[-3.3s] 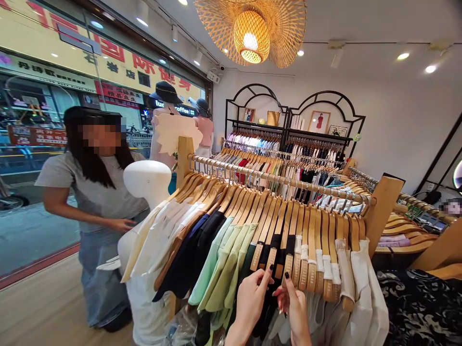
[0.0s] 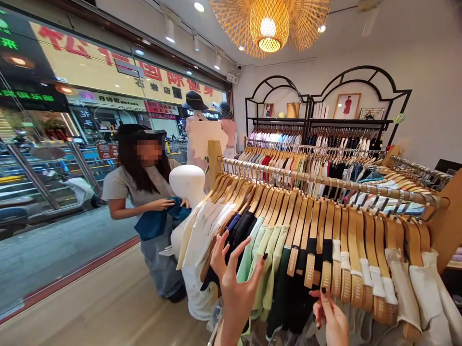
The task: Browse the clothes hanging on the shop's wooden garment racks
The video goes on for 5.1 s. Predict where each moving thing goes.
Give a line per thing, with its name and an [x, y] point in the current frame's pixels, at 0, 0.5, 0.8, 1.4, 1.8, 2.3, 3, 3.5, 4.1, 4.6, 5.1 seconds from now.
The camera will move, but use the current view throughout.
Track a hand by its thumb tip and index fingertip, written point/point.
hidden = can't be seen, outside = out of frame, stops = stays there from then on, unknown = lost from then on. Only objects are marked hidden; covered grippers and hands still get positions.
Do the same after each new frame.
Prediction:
left hand: [257, 257]/[249, 243] [248, 275]/[226, 274] [233, 283]/[216, 271] [221, 319]/[226, 301] outside/[180, 342] outside outside/[155, 345] [235, 321]/[238, 295] [293, 297]/[299, 267] [297, 304]/[301, 274] [312, 277]/[312, 287]

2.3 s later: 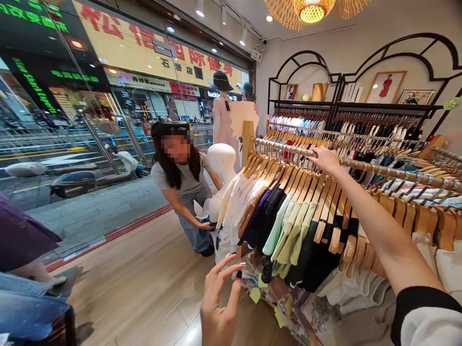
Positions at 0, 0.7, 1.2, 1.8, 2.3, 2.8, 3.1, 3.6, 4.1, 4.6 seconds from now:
left hand: [238, 280]/[241, 270] [236, 278]/[224, 263] [275, 262]/[275, 245] [319, 256]/[326, 234] [322, 261]/[328, 239] [337, 242]/[335, 252] [340, 247]/[337, 251] [339, 246]/[336, 250] [339, 242]/[337, 250] [338, 248]/[336, 249]
right hand: [307, 156]/[311, 152] [310, 157]/[313, 150] [327, 162]/[329, 150] [345, 167]/[346, 156] stops

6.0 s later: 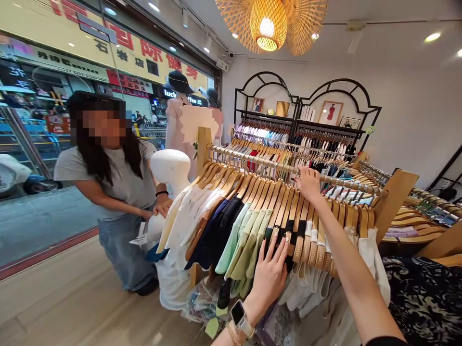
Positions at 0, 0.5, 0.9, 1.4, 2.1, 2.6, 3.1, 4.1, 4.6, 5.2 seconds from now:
left hand: [283, 263]/[290, 242] [283, 267]/[289, 245] [283, 271]/[291, 249] [280, 279]/[289, 257] [289, 247]/[289, 256] [288, 248]/[288, 255] [287, 249]/[288, 254] [286, 252]/[288, 254] [286, 251]/[288, 254] [289, 272]/[288, 277]

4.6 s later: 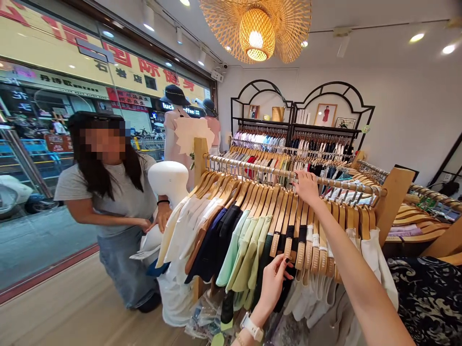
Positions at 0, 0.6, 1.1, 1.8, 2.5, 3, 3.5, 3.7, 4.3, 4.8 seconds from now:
left hand: [287, 257]/[290, 259] [291, 278]/[291, 283] [286, 293]/[287, 304] [286, 271]/[295, 246] [294, 282]/[292, 254] [293, 280]/[292, 252] [284, 280]/[291, 253] [283, 263]/[289, 239] [288, 175]/[290, 165] [287, 177]/[292, 169]

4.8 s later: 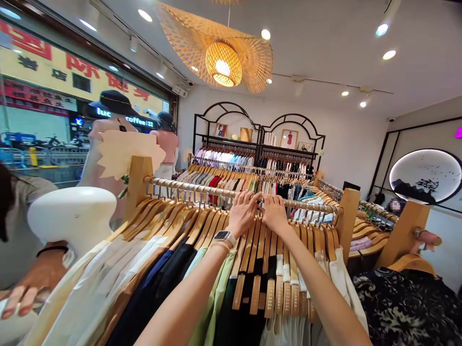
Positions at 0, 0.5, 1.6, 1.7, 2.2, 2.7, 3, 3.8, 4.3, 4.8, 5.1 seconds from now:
left hand: [255, 204]/[260, 194] [262, 209]/[258, 195] [264, 211]/[259, 196] [265, 213]/[260, 197] [265, 215]/[259, 196] [263, 214]/[259, 195] [245, 239]/[247, 228] [233, 265]/[238, 250] stops
right hand: [261, 208]/[260, 195] [304, 202]/[302, 199] unknown

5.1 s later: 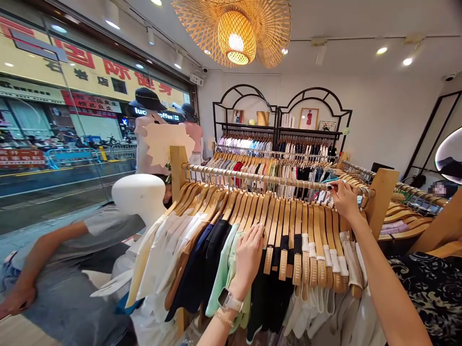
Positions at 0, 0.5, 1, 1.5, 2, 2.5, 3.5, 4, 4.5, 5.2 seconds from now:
left hand: [261, 237]/[265, 226] [259, 238]/[265, 226] [260, 237]/[265, 225] [260, 237]/[265, 225] [260, 237]/[264, 226] [260, 237]/[264, 226] [267, 208]/[266, 200] [267, 210]/[262, 208] [267, 217]/[263, 209] [267, 216]/[264, 216]
right hand: [332, 188]/[330, 185] [333, 188]/[330, 185] [332, 188]/[330, 185] [332, 188]/[330, 185] [333, 188]/[331, 184] [333, 188]/[331, 185] [335, 194]/[332, 185] [332, 199]/[332, 184] stops

